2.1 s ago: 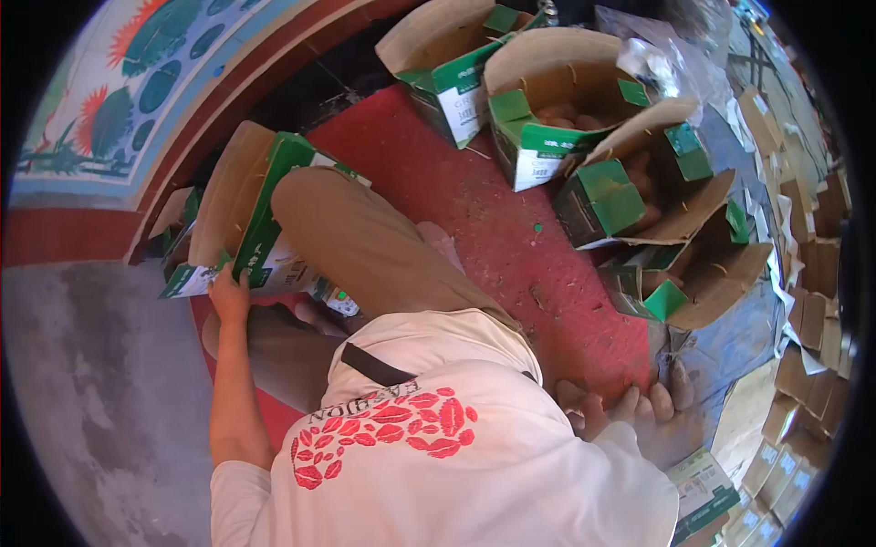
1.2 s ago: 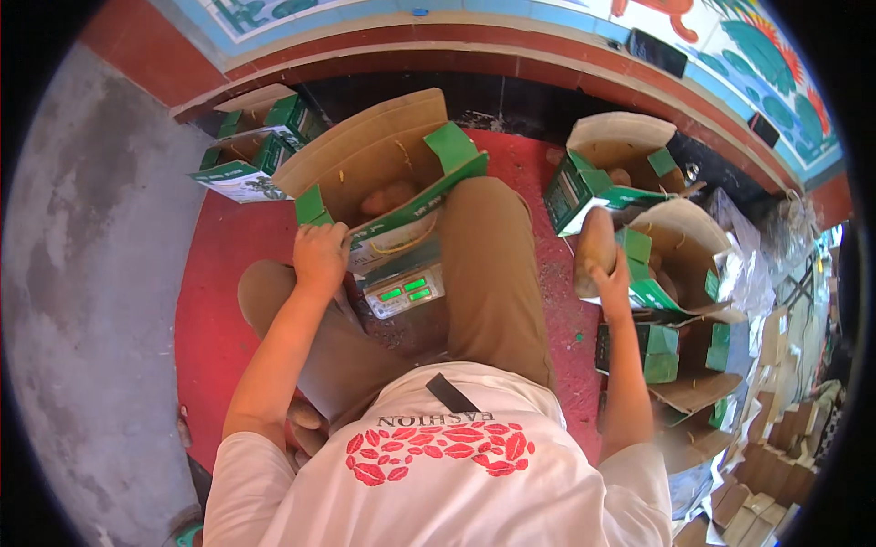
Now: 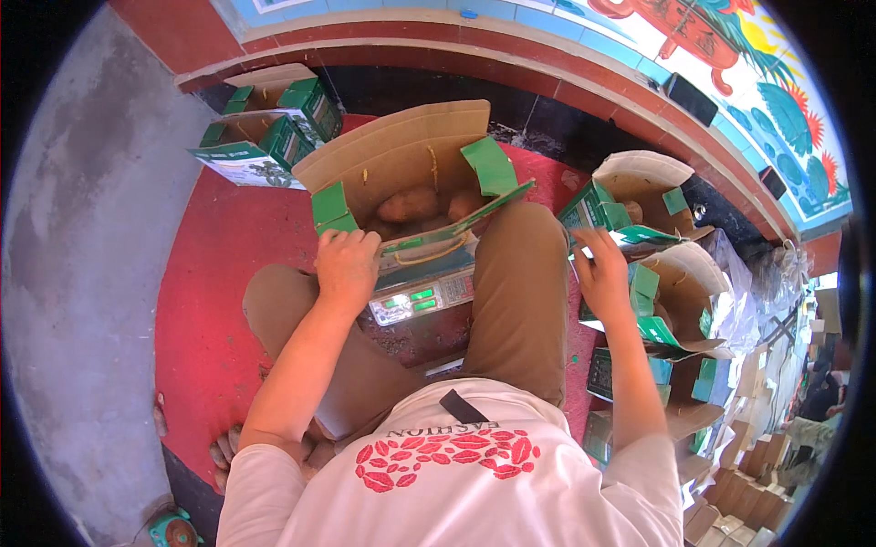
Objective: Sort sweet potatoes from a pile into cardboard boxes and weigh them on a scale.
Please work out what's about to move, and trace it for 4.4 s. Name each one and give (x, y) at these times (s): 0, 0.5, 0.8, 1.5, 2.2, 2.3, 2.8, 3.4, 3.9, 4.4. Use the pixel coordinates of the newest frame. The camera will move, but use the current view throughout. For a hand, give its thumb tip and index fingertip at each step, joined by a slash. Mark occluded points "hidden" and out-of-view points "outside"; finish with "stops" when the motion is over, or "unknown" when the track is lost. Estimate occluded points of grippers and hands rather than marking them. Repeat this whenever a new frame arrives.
long sweet potato: hidden hidden hidden hidden hidden hidden (616, 281) (435, 190) (380, 220) (380, 220)
left hand: (377, 253)/(376, 248) (368, 245)/(365, 241) (355, 238)/(353, 228) (340, 226)/(335, 208) (349, 225)/(344, 212) (356, 230)/(353, 219) (376, 241)/(372, 239) (381, 258)/(383, 253) (375, 258)/(378, 252) (384, 245)/(383, 243)
right hand: (583, 251)/(578, 234) (515, 454)/(525, 447) (488, 477)/(498, 473) (460, 496)/(465, 499) (508, 453)/(508, 461) (522, 439)/(522, 448) (638, 289)/(616, 279) (449, 201)/(451, 167) (441, 202)/(438, 193) (487, 171)/(486, 161)

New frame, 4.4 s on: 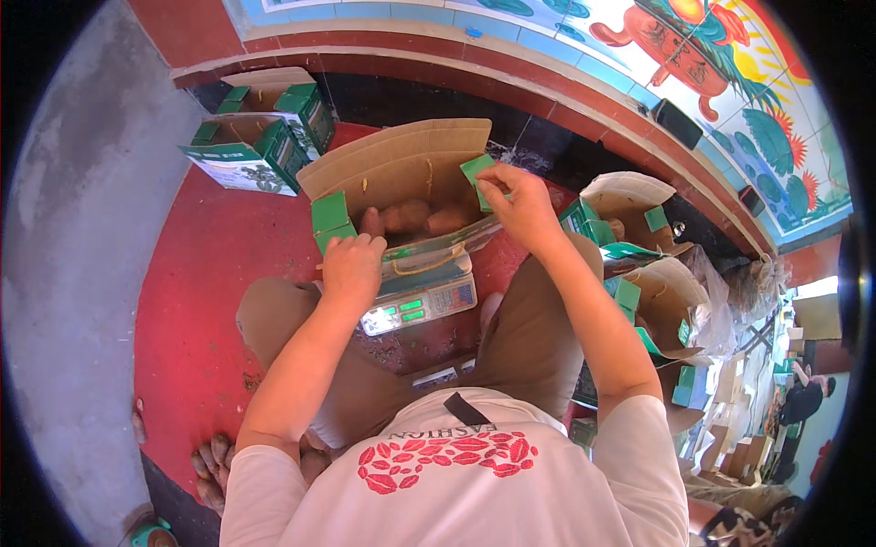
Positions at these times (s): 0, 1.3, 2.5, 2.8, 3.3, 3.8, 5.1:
left hand: (378, 257)/(378, 255) (386, 273)/(388, 261) (347, 213)/(336, 191) (351, 214)/(338, 191) (357, 213)/(343, 194) (353, 216)/(343, 196) (400, 198)/(376, 155)
right hand: (485, 189)/(483, 179) (468, 150)/(467, 143) (485, 131)/(484, 130) (489, 127)/(489, 130) (495, 126)/(495, 130) (606, 149)/(616, 134) (773, 153)/(776, 136)

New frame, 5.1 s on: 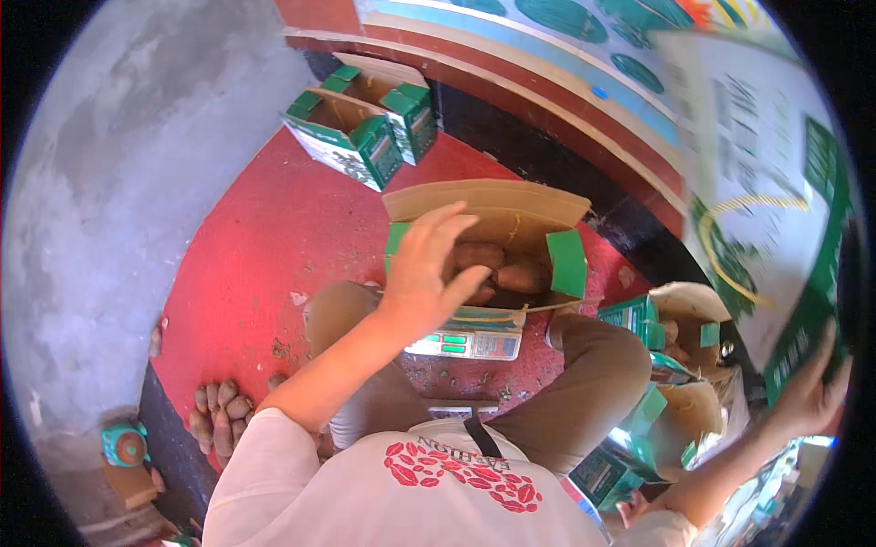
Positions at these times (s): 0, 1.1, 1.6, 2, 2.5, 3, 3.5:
empty green and white cardboard box: (760, 212) (293, 229) (303, 208) (314, 182) (320, 191) stops
left hand: (479, 268)/(470, 218) (258, 260)/(256, 252) (263, 224)/(247, 221) (335, 153)/(339, 118) (343, 156)/(343, 159) (374, 146)/(376, 124) (374, 125)/(370, 124)
right hand: (830, 343)/(840, 327) (442, 248)/(425, 225) (491, 233)/(476, 205) (506, 247)/(493, 219) (518, 259)/(507, 233) (518, 263)/(507, 237) (515, 276)/(505, 246)

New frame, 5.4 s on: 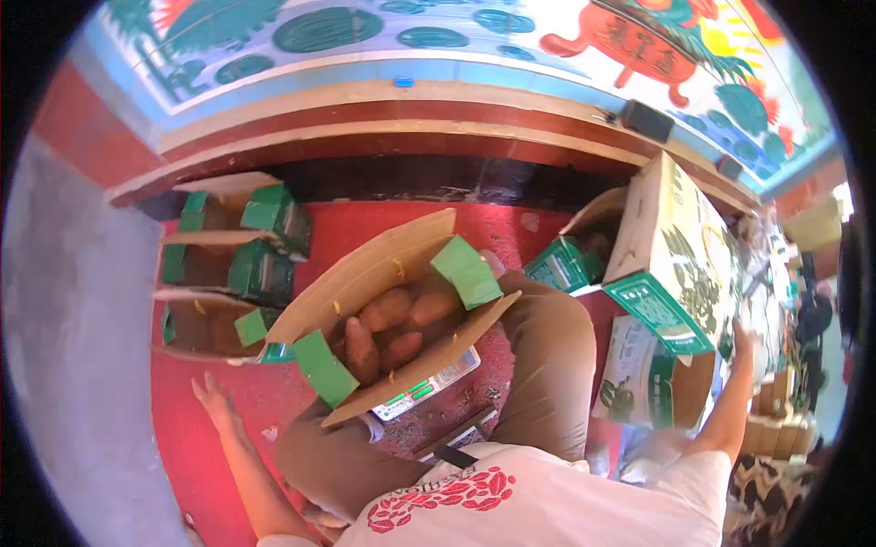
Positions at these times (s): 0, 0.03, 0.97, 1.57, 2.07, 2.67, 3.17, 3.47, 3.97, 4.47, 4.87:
empty green and white cardboard box: (671, 256) (661, 254) (571, 106) (119, 339) (106, 418) (132, 477) (203, 437) (200, 408) (214, 404) stops
left hand: (205, 378)/(192, 382) (206, 379)/(193, 382) (378, 400)/(283, 323) (235, 393)/(151, 412) (149, 467)/(129, 458) outside (208, 472)/(202, 473) (220, 450)/(209, 455) (265, 428)/(247, 425) stops
right hand: (731, 305)/(746, 308) (730, 312)/(732, 319) (827, 256)/(830, 214) (175, 445)/(142, 419) (209, 512)/(148, 484) (450, 256)/(435, 250) (478, 233)/(467, 225) (474, 234)/(466, 228) (461, 242)/(454, 236) (694, 247)/(732, 194) (711, 247)/(712, 233)

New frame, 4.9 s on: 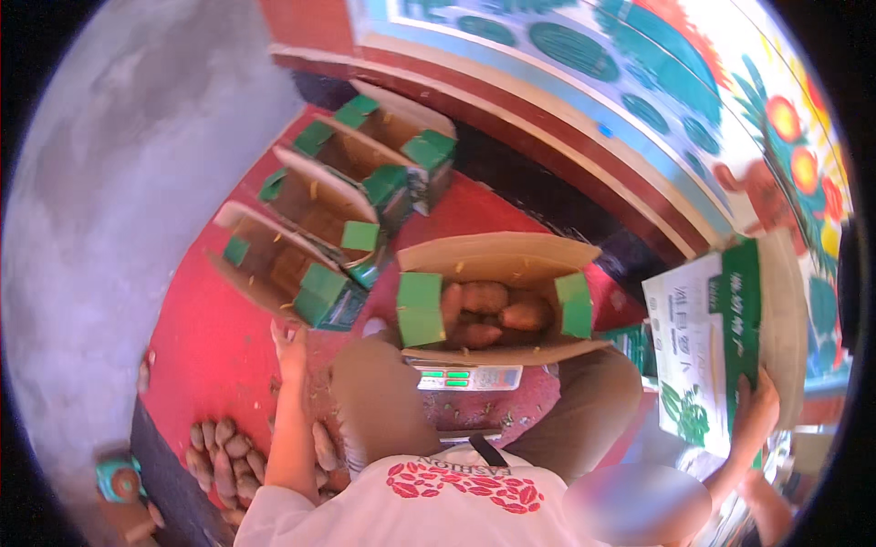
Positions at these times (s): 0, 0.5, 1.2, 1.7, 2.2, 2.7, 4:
empty green and white cardboard box: (723, 342) (599, 108) (412, 86) (348, 100) (334, 90) (352, 114) (360, 112)
left hand: (305, 327)/(281, 321) (457, 328)/(408, 239) (431, 210)/(380, 178) (319, 162)/(303, 135) (296, 144)/(298, 123) (320, 195)/(318, 190) (292, 336)/(294, 324)
right hand: (751, 381)/(756, 371) (722, 245)/(732, 218) (356, 193)/(353, 171) (485, 283)/(473, 242) (558, 289)/(555, 270) (558, 291)/(558, 276) (637, 411)/(638, 409)

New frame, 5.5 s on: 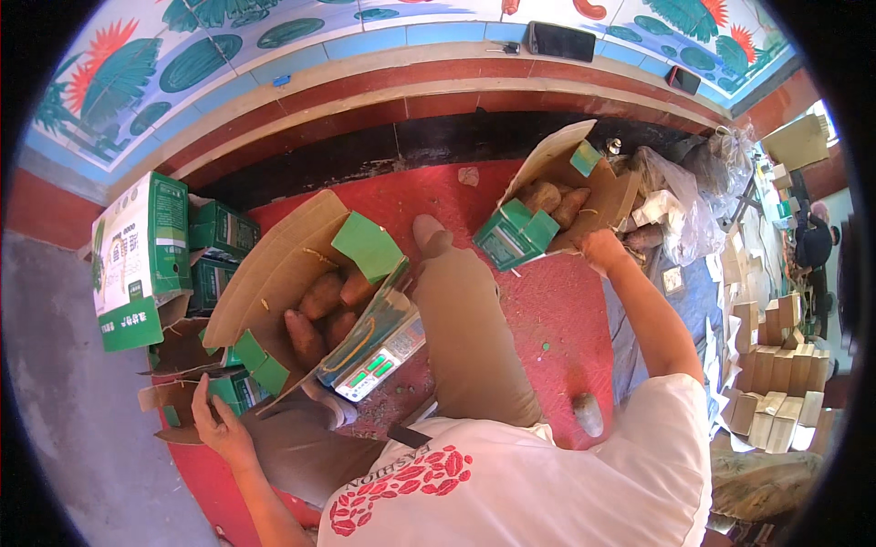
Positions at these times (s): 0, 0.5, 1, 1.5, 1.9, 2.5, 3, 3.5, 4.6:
green cardboard box of sweet potatoes: (558, 202) (614, 308) (629, 348) (627, 362) stops
right hand: (590, 253)/(585, 250) (661, 361)/(659, 363) (663, 384)/(663, 385) (597, 322)/(601, 319) (567, 317)/(569, 314) (576, 287)/(579, 285) (567, 296)/(570, 291) (572, 294)/(576, 289) (586, 336)/(588, 335)

